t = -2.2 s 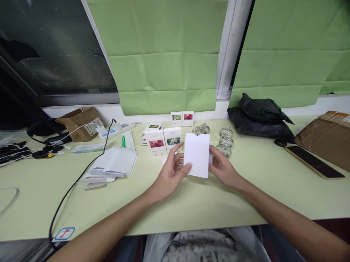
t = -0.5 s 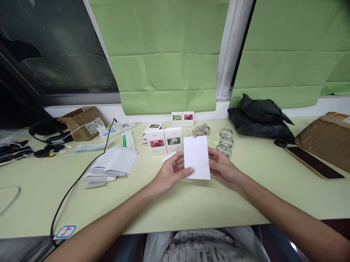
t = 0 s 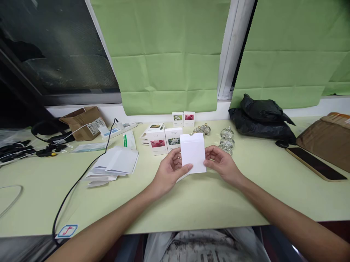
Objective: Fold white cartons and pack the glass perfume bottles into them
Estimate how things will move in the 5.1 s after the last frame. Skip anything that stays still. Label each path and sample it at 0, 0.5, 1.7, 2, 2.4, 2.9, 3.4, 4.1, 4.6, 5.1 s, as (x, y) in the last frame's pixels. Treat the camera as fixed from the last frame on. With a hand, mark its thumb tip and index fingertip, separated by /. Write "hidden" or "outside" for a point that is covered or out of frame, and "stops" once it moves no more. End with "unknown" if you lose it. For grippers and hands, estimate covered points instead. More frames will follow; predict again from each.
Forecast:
stack of flat white cartons: (193, 154) (192, 152) (152, 171) (153, 169) (154, 166) (152, 164) (151, 163) (148, 164) stops
stack of flat white cartons: (183, 175) (183, 175) (179, 166) (178, 166) (178, 165) stops
left hand: (192, 166)/(186, 150) (190, 164)/(186, 149) (151, 178)/(145, 162) (161, 187)/(162, 167) (161, 183)/(165, 167) (175, 186)/(176, 170) (174, 181)/(176, 169) (189, 184)/(187, 183) (175, 167)/(175, 166) (176, 174)/(172, 182)
right hand: (203, 162)/(203, 155) (203, 160)/(201, 155) (192, 183)/(183, 177) (191, 181)/(185, 175) (192, 180)/(183, 175) (191, 182)/(183, 175) (191, 180)/(182, 171) (200, 172)/(195, 171) (198, 169)/(195, 171) (198, 167)/(195, 167)

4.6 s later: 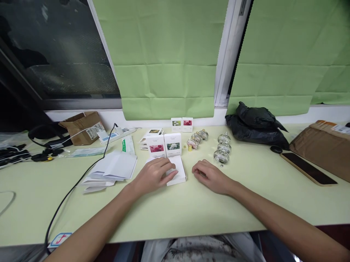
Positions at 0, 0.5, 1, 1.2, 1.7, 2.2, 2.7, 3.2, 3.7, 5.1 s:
stack of flat white cartons: (149, 164) (149, 164) (149, 164) (149, 164) (149, 164) (136, 170) stops
stack of flat white cartons: (177, 170) (177, 170) (177, 170) (175, 170) (170, 165) (161, 168) (159, 170) stops
pinkish glass perfume bottle: (192, 143) (192, 143) (192, 143) (191, 144) (192, 143) (194, 148) (192, 167) stops
small clear cap: (185, 147) (185, 147) (185, 147) (185, 147) (185, 147) (185, 147) (185, 147) (185, 147) hidden (195, 158)
left hand: (174, 172)/(174, 171) (175, 178)/(171, 187) (176, 175)/(172, 182) (185, 185)/(187, 170) (182, 183)/(181, 175) (172, 175)/(172, 175) (190, 186)/(190, 181) (187, 180)/(189, 170) (182, 183)/(189, 177) (192, 179)/(190, 161)
right hand: (197, 173)/(194, 175) (197, 172)/(194, 172) (195, 147)/(197, 136) (192, 144)/(195, 136) (193, 144)/(194, 141) (198, 148)/(199, 144) (198, 167)/(194, 163) (203, 168)/(194, 157) (186, 146)/(183, 143) (200, 160)/(197, 158)

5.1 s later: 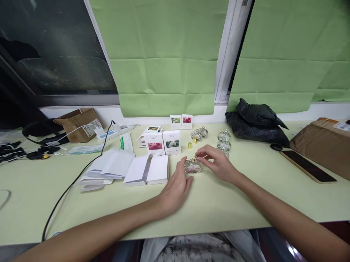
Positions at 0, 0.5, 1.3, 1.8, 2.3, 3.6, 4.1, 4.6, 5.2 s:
left hand: (192, 178)/(189, 159) (191, 169)/(191, 161) stops
right hand: (200, 158)/(196, 156) (197, 159)/(192, 159) (198, 161)/(193, 161) (198, 162)/(192, 162) (198, 162)/(193, 163) stops

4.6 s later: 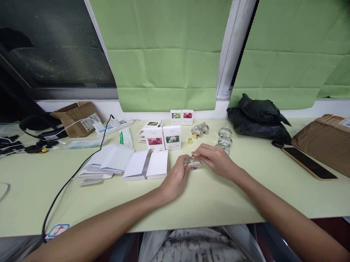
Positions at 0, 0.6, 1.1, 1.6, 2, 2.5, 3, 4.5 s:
gold bottle cap: (190, 140) (190, 140) (190, 140) (190, 140) (190, 140) (190, 141) (190, 139) (197, 149)
right hand: (198, 156)/(195, 159) (198, 157)/(195, 160) (197, 156)/(191, 153) (194, 157)/(194, 156) (198, 143)/(195, 141) (188, 145)/(189, 137) (189, 143)/(189, 137) (199, 153)/(196, 148)

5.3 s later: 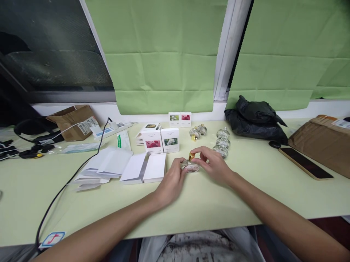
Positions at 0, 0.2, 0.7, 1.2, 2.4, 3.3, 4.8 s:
pinkish glass perfume bottle: (190, 166) (190, 166) (191, 166) (190, 166) (190, 164) (189, 163) (193, 149)
gold bottle cap: (192, 156) (192, 156) (192, 157) (191, 157) (190, 157) (189, 155) (192, 140)
left hand: (187, 168)/(187, 162) (188, 168)/(187, 162) (187, 168)/(187, 162) (187, 168)/(187, 162) (185, 168)/(186, 159) (184, 167)/(186, 158) (195, 181)/(197, 183)
right hand: (194, 160)/(191, 155) (194, 160)/(192, 155) (194, 161)/(191, 157) (193, 162)/(192, 157) (191, 170)/(194, 167) (191, 166)/(191, 164) (195, 154)/(196, 144)

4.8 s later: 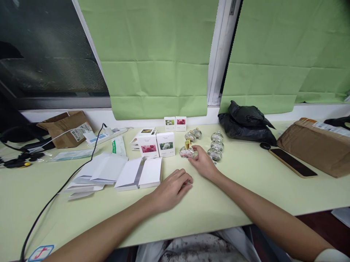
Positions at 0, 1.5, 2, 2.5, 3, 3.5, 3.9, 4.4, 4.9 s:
clear glass perfume bottle: (214, 154) (208, 154) (192, 171) stops
small clear cap: (212, 161) (212, 161) (212, 161) (212, 161) (212, 161) (206, 160) (187, 158) (185, 161) (186, 162)
left hand: (191, 185)/(192, 187) (190, 181)/(190, 171) (188, 177)/(189, 167) stops
right hand: (190, 158)/(191, 148) (214, 156)/(212, 150) (198, 173)/(194, 166) (214, 155)/(212, 151) (215, 165)/(216, 164) (210, 162)/(209, 163) (199, 161)/(192, 160) (196, 164)/(191, 163) (197, 165)/(192, 166)

